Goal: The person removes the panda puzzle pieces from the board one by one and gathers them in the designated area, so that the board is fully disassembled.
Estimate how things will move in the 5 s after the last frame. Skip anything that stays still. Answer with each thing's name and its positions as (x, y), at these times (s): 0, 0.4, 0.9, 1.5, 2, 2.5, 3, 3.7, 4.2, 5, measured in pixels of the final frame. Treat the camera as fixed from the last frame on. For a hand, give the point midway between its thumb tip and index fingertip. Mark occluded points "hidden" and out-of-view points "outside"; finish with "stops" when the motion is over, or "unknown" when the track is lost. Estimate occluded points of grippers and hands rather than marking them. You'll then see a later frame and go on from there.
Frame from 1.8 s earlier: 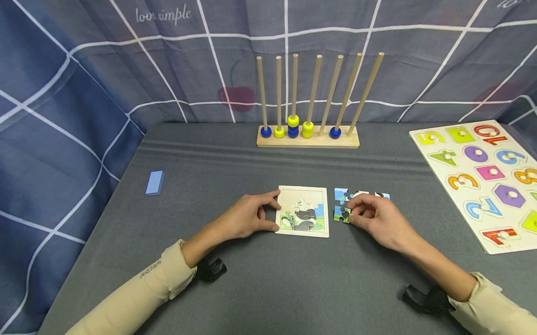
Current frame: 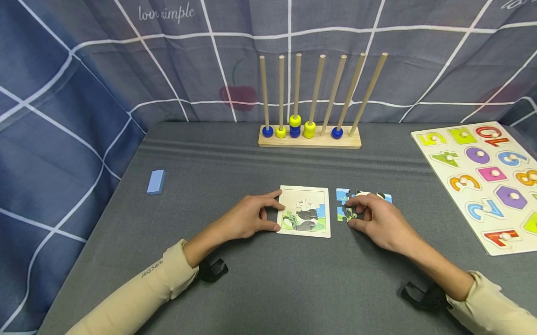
black and white puzzle center piece: (305, 208) (305, 208) (305, 208) (304, 208) (304, 207) (304, 207) (304, 207) (303, 207) (303, 206) (325, 212)
right hand: (348, 216) (329, 211) (302, 212) (301, 217) (300, 213) (301, 212) (303, 209) (303, 209) (302, 208) (327, 214)

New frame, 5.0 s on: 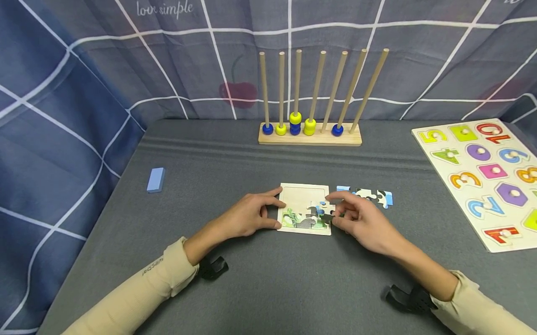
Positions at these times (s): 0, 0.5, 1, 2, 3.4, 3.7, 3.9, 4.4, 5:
black and white puzzle center piece: (326, 210) (356, 215) (367, 214) (364, 213) stops
right hand: (328, 212) (358, 214) (369, 214) (366, 214) (369, 214) (356, 215) (343, 217) (314, 212) (312, 211)

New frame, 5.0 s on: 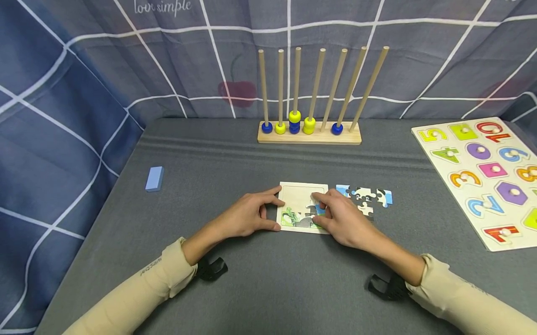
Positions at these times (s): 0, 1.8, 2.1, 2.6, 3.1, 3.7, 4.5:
blue and black puzzle edge piece: (316, 208) (316, 208) (317, 208) (321, 207) (343, 213) (378, 218) (387, 218)
right hand: (312, 210) (314, 211) (315, 211) (321, 210) (343, 215) (379, 218) (390, 220)

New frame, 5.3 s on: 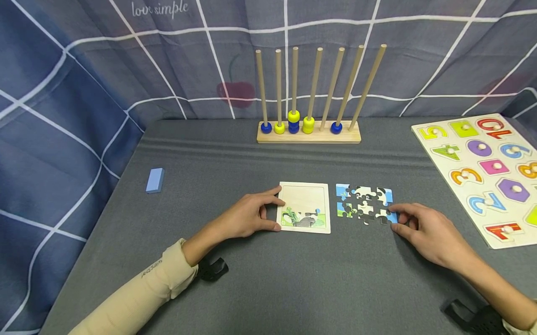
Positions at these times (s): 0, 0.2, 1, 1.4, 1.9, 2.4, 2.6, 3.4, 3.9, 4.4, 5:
right hand: (391, 219) (391, 219) (356, 214) (314, 215) (290, 217) (288, 220) (288, 221) (290, 219) (290, 216) stops

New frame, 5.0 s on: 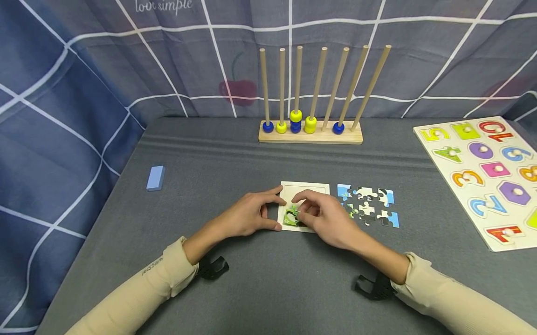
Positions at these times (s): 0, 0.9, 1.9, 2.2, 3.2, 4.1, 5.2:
green puzzle corner piece: (292, 216) (320, 223) (348, 231) (349, 231) (348, 231) (347, 231) hidden
right hand: (293, 213) (323, 220) (350, 226) (351, 226) (352, 231) (351, 229) (310, 222)

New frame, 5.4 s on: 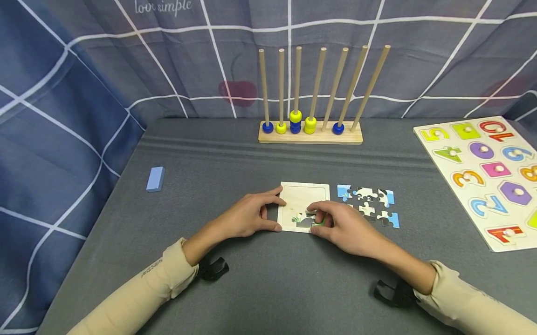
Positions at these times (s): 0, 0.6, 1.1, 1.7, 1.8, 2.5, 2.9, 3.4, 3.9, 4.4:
black and green puzzle edge piece: (304, 221) (304, 221) (304, 220) (304, 221) (304, 221) (304, 222) (304, 222) (303, 219) (310, 221) (336, 225)
right hand: (307, 223) (305, 224) (306, 224) (307, 222) (307, 223) (309, 224) (309, 223) (309, 220) (316, 220) (342, 222)

